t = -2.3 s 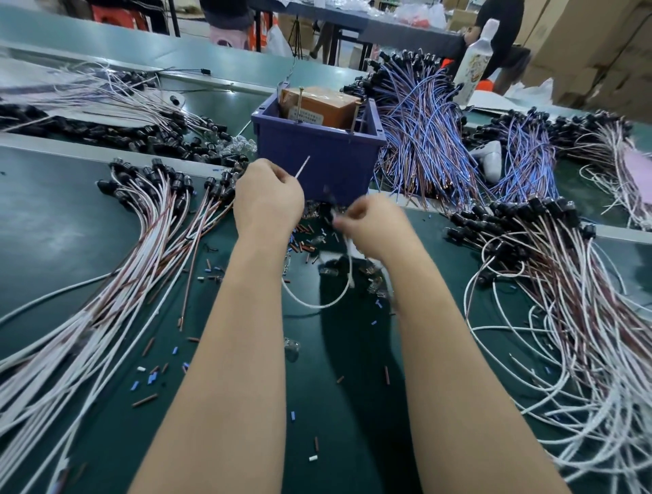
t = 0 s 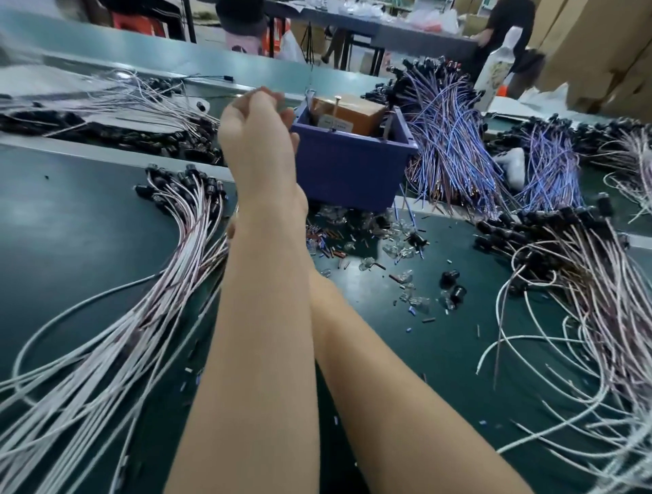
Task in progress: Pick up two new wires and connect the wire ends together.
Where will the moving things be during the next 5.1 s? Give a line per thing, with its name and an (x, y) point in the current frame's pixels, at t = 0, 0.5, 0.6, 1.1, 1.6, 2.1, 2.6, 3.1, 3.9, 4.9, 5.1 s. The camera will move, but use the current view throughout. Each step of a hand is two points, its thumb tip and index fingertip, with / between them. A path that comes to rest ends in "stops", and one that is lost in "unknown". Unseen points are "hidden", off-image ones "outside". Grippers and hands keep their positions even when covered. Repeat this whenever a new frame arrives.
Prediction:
white and brown wire pair with black socket: hidden hidden hidden (380, 106) (362, 237) (330, 248) (376, 209) (315, 243) (407, 158) (414, 237) (400, 229)
white and brown wire pair with black socket: hidden hidden hidden (356, 253) (352, 284) (362, 275) (354, 265) (322, 277) (337, 266) (330, 328) (330, 328)
left hand: (271, 108)/(274, 93) (330, 101)/(345, 95) (359, 94)/(373, 97) (356, 143)/(360, 179) (373, 173)/(380, 178) (312, 183)/(328, 195) (346, 138)/(359, 120) (277, 195)/(275, 167) (374, 141)/(386, 188) (333, 161)/(349, 183) (331, 152)/(350, 159)

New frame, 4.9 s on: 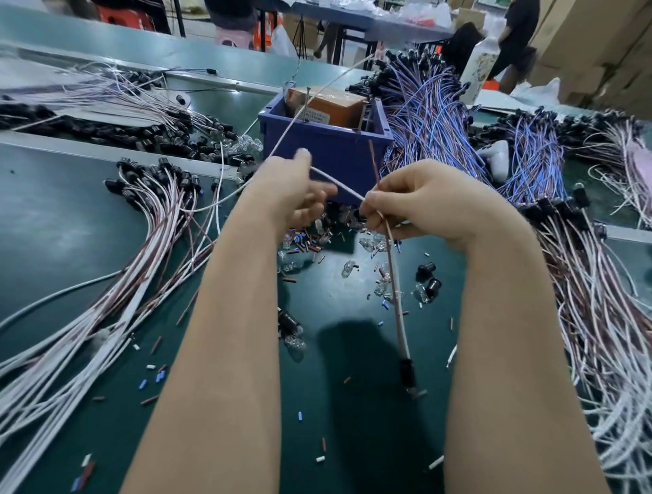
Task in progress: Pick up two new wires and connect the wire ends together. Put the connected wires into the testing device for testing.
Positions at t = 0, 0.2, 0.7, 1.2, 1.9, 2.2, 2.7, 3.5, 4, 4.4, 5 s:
white and brown wire pair with black socket: (387, 229) (372, 221) (351, 298) (314, 307) (350, 259) (357, 270) (354, 257) (328, 278) stops
left hand: (305, 153)/(321, 175) (302, 143)/(320, 150) (370, 223)/(360, 241) (347, 163)/(361, 175) (355, 178)/(361, 196) (362, 192)/(366, 211) (318, 153)/(331, 161) (302, 150)/(303, 135) (311, 155)/(303, 139) (315, 152)/(306, 134) (321, 153)/(310, 134)
right hand: (364, 200)/(360, 219) (365, 179)/(356, 209) (377, 156)/(358, 175) (338, 171)/(327, 205) (391, 159)/(382, 164) (371, 161)/(356, 173) (319, 204)/(312, 223) (362, 177)/(365, 157) (371, 176)/(367, 159) (365, 175)/(360, 154) (360, 177)/(355, 153)

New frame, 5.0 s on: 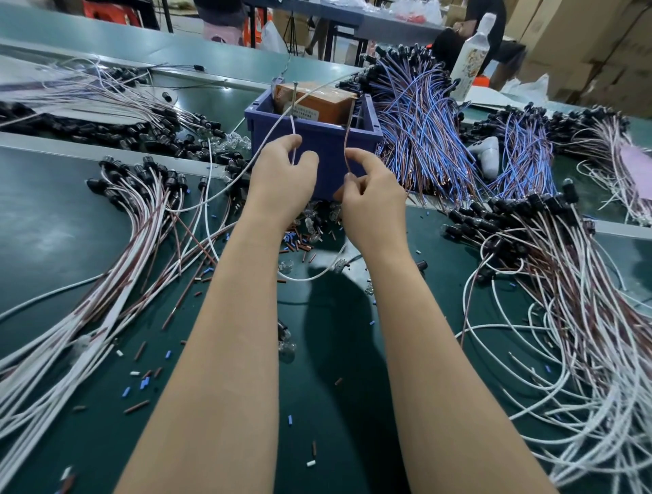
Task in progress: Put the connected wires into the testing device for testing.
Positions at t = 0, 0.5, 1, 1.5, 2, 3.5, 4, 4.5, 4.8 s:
white and brown wire pair with black socket: (321, 275) (319, 276) (323, 278) (322, 277) (323, 277) (292, 145) (162, 137) (283, 207) (296, 241)
left hand: (308, 151)/(296, 131) (313, 151)/(301, 133) (310, 147)/(295, 134) (312, 144)/(298, 131) (312, 149)/(305, 142) (295, 147)/(285, 146) (163, 120)/(176, 134) (320, 66)/(327, 83) (340, 183)/(347, 190)
right hand: (348, 175)/(343, 151) (349, 175)/(343, 151) (350, 179)/(342, 154) (350, 176)/(343, 149) (353, 176)/(342, 152) (351, 169)/(347, 178) (341, 177)/(337, 187) (336, 202)/(325, 208) (347, 171)/(335, 183)

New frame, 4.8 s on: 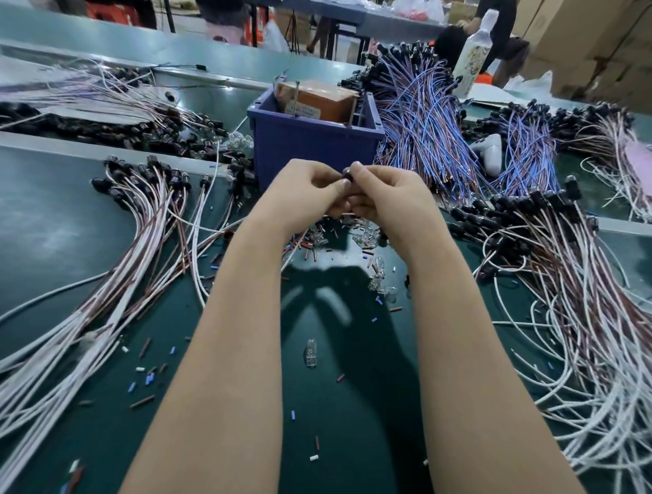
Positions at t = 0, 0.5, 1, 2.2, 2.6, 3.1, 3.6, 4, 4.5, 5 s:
white and brown wire pair with black socket: (301, 239) (296, 235) (323, 198) (291, 218) (294, 227) (286, 232) (348, 167) (376, 148) (332, 180) (369, 178)
small clear glass bulb: hidden hidden hidden (337, 139) (342, 150) hidden hidden hidden (355, 291) (365, 318)
left hand: (344, 181)/(351, 189) (343, 180)/(349, 197) (338, 190)/(336, 217) (317, 155)/(323, 140) (333, 163)/(346, 151) (352, 165)/(358, 163) (348, 168)/(353, 171) (371, 135)/(354, 141) (322, 138)/(337, 164) (341, 159)/(346, 181)
right hand: (351, 170)/(339, 181) (348, 168)/(338, 181) (345, 178)/(332, 194) (346, 144)/(343, 134) (352, 147)/(344, 140) (360, 157)/(355, 151) (357, 160)/(353, 162) (399, 142)/(399, 147) (359, 153)/(346, 185) (362, 153)/(351, 172)

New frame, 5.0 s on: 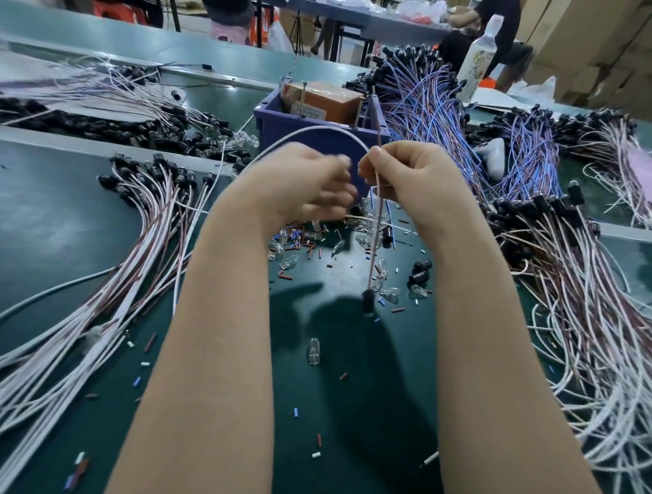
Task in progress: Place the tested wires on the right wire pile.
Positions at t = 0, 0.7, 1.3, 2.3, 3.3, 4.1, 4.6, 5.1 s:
white and brown wire pair with black socket: (375, 178) (341, 211) (322, 232) (321, 241) (320, 242) (302, 238) (361, 193) (332, 176)
small clear glass bulb: (369, 318) (370, 313) hidden hidden hidden (406, 266) hidden hidden
left hand: (347, 158)/(352, 180) (310, 159)/(325, 180) (306, 183)/(316, 191) (301, 190)/(308, 206) (298, 188)/(306, 198) (210, 126)/(191, 114) (368, 183)/(376, 184) (338, 164)/(341, 184)
right hand: (368, 153)/(357, 171) (362, 182)/(365, 177) (378, 170)/(369, 154) (372, 174)/(356, 151) (371, 173)/(357, 151) (371, 207)/(368, 201) (364, 175)/(372, 178) (341, 153)/(342, 175)

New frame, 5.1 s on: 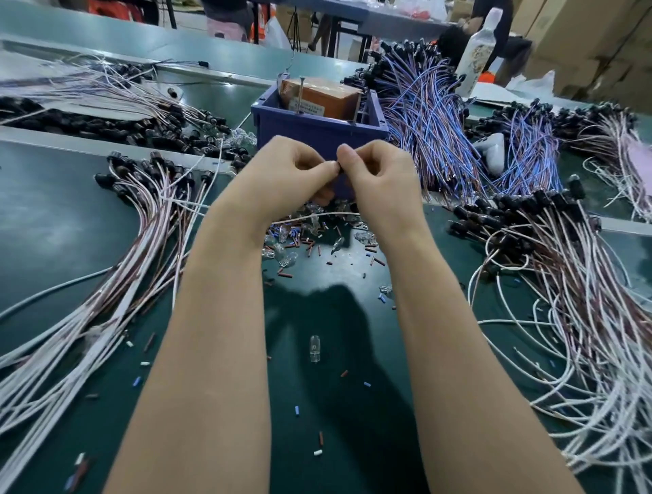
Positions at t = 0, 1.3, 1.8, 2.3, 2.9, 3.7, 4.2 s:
white and brown wire pair with black socket: (331, 173) (260, 196) (320, 151) (332, 156) (358, 155) (317, 161) (393, 190)
small clear glass bulb: hidden hidden (347, 140) hidden hidden hidden (308, 334)
left hand: (336, 161)/(340, 181) (288, 124)/(288, 120) (324, 165)/(333, 149) (337, 172)/(350, 159) (356, 154)/(359, 160) (309, 119)/(331, 137) (358, 223)/(363, 243)
right hand: (340, 150)/(341, 172) (259, 235)/(257, 229) (350, 137)/(348, 127) (344, 148)/(338, 144) (363, 148)/(357, 148) (347, 172)/(338, 195) (452, 126)/(430, 125)

